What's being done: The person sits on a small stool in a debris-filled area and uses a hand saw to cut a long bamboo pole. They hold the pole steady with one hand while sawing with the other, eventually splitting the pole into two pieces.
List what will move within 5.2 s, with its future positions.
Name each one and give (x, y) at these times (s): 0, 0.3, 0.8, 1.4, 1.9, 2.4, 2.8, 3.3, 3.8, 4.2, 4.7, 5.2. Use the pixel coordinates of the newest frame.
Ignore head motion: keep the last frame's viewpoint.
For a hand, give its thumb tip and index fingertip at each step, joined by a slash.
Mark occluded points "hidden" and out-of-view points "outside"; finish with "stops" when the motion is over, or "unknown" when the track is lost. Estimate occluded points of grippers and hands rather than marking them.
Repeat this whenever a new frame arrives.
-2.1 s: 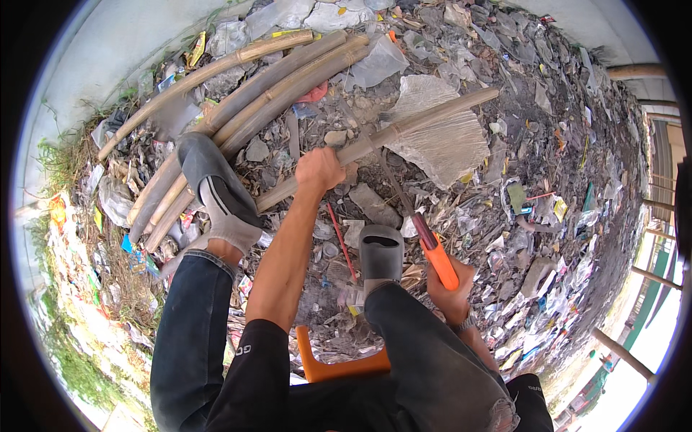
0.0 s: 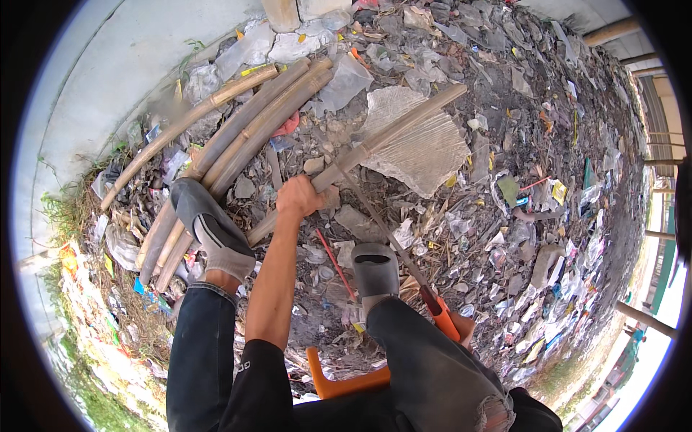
hand saw with orange handle: (413, 270) (387, 236) (405, 235) (389, 146) (392, 197) (415, 249) (395, 212) (318, 82) (398, 219) (408, 263) (402, 247) (420, 278)
long bamboo pole: (318, 185) (316, 182) (312, 182) (306, 187) (309, 187) (316, 189) (316, 192) (321, 185) (307, 195) (323, 199) stops
left hand: (322, 192)/(306, 188) (317, 195)/(302, 190) (316, 191)/(300, 186) (310, 194)/(301, 180) (312, 196)/(300, 183) (321, 199)/(307, 192) (322, 197)/(308, 193) (320, 196)/(307, 187) (323, 209)/(312, 201) stops
right hand: (418, 289)/(425, 290) (407, 275)/(416, 281) (432, 284)/(440, 284) (393, 111)/(376, 81) (444, 233)/(441, 161) (436, 292)/(443, 292) (453, 260)/(448, 234) outside/(262, 13) (471, 276)/(465, 222) (432, 312)/(438, 314) (421, 288)/(427, 290) (421, 292)/(426, 297)

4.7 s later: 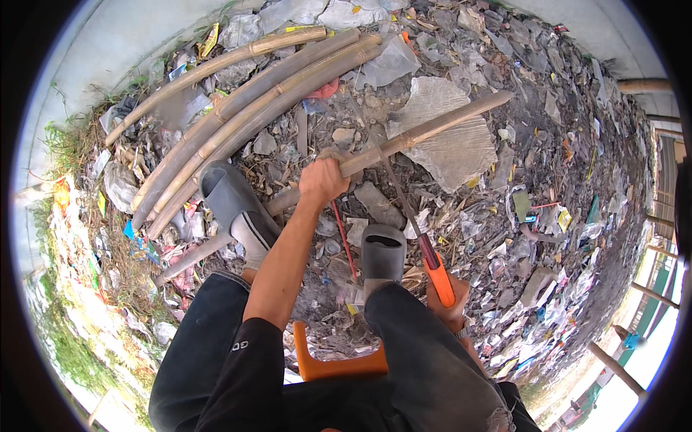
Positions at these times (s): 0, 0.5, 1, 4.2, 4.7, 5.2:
hand saw with orange handle: (421, 235) (431, 271) (416, 244) hidden hidden (404, 208)

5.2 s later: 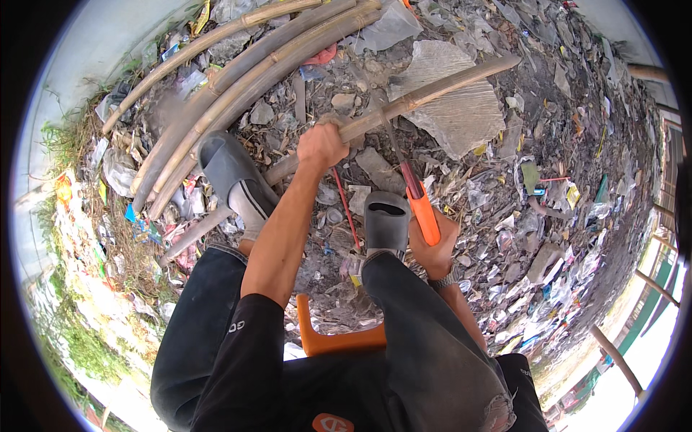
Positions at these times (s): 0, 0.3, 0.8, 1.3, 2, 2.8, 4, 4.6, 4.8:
hand saw with orange handle: (408, 175) (410, 185) (434, 180) (443, 195) (437, 206) (424, 197) (422, 196) (421, 198) (432, 226)
long bamboo pole: (345, 134) (345, 132) (346, 132) (352, 149) (352, 143) (344, 128) (349, 128) stops
left hand: (344, 143)/(333, 135) (344, 143)/(333, 136) (345, 139)/(333, 132) (354, 159)/(345, 142) (354, 150)/(344, 132) (347, 141)/(342, 121) (348, 136)/(332, 128) (341, 135)/(333, 128) (342, 138)/(333, 131)
right hand: (413, 225)/(415, 224) (420, 241)/(424, 245) (443, 256)/(445, 255) (447, 261)/(449, 262) (441, 259)/(443, 261) (436, 253)/(438, 253) (431, 249)/(435, 251) (432, 238)/(437, 243) (437, 258)/(442, 264)

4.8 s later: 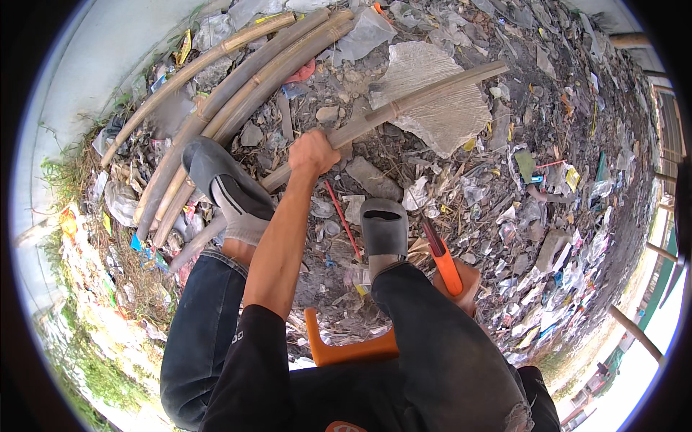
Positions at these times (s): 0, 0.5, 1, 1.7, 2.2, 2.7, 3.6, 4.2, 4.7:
hand saw with orange handle: (426, 227) (428, 186) (407, 196) (412, 163) (469, 91) (421, 209) (415, 211) (409, 200) (417, 224)
long bamboo pole: (335, 140) (324, 131) (322, 131) (331, 144) (321, 139) (323, 144) (321, 144) (328, 150) (333, 156)
left hand: (329, 150)/(320, 145) (318, 143)/(310, 136) (320, 142)/(310, 136) (329, 154)/(319, 143) (335, 146)/(313, 140) (334, 152)/(312, 139) (320, 154)/(309, 144) (327, 155)/(316, 147) (329, 165)/(320, 158)
right hand: (434, 258)/(440, 264) (447, 256)/(452, 261) (428, 255)/(432, 254) (430, 218)/(440, 217) (489, 189)/(496, 182) (432, 261)/(443, 264) (433, 269)/(443, 272) (417, 245)/(426, 247) (427, 277)/(438, 281)

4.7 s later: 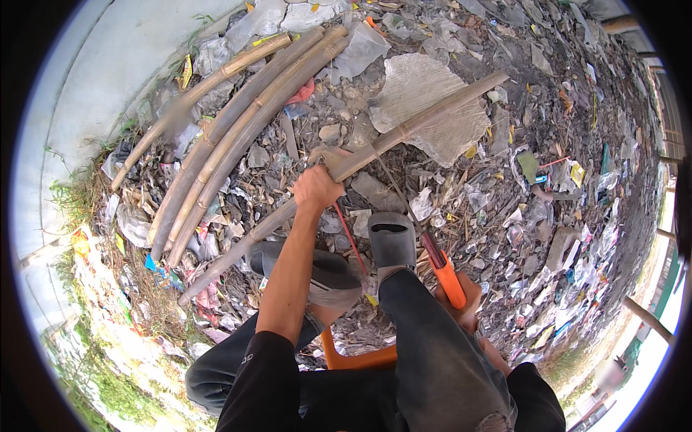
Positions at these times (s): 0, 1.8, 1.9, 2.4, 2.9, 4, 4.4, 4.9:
hand saw with orange handle: (423, 234) (413, 222) (418, 238) (410, 222) (393, 200) (430, 238) (426, 233) (409, 212)
long bamboo pole: (338, 173) (338, 175) (338, 175) (335, 174) (316, 156) (340, 172) (338, 174) (335, 170)
left hand: (335, 182)/(326, 175) (333, 184)/(324, 177) (332, 185)/(324, 177) (329, 184)/(321, 175) (315, 170)/(307, 165) (334, 185)/(325, 179) (335, 187)/(326, 180) (329, 184)/(321, 178)
right hand: (436, 285)/(447, 288) (424, 265)/(431, 271) (428, 272)/(435, 279) (418, 267)/(426, 265) (412, 253)/(421, 257) (443, 276)/(452, 281) (439, 277)/(448, 280) (429, 267)/(435, 266)

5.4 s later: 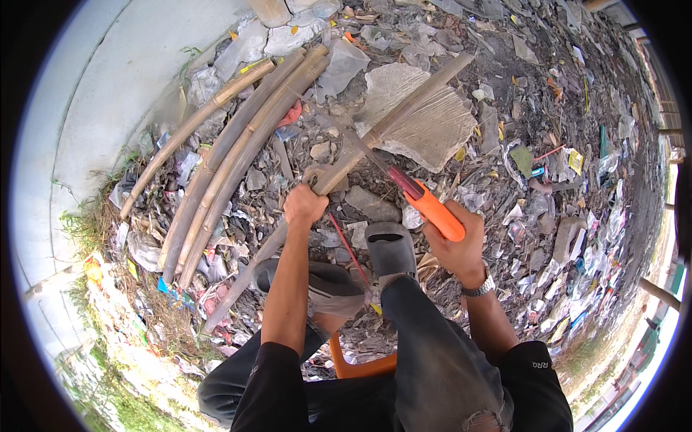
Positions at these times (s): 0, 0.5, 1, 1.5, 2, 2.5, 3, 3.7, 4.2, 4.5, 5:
hand saw with orange handle: (394, 174) (437, 191) (415, 236) (379, 186) (445, 171) (508, 162) (485, 143) stops
long bamboo pole: (324, 186) (323, 188) (323, 187) (299, 190) (315, 193) (309, 190) (300, 170) (243, 200) (272, 211) (261, 224) (281, 199)
short bamboo piece with pointed end: hidden hidden hidden hidden hidden hidden hidden (381, 140) (404, 159) (503, 109) (536, 32)
left hand: (318, 199)/(309, 194) (317, 200)/(310, 196) (317, 199)/(310, 193) (303, 201)/(295, 196) (314, 206)/(307, 199) (309, 201)/(299, 192) (286, 202)/(271, 190) (264, 178)/(244, 170) (291, 221)/(280, 217) (283, 241)/(276, 235) (304, 197)/(286, 191)
right hand: (431, 223)/(439, 223) (465, 254)/(472, 255) (441, 284)/(452, 289) (418, 222)/(431, 226) (487, 250)/(493, 247) (507, 219)/(510, 221) (447, 108)/(448, 48) (407, 160)/(419, 150) (449, 201)/(451, 187) (493, 154)/(493, 146) (519, 72)/(534, 51)

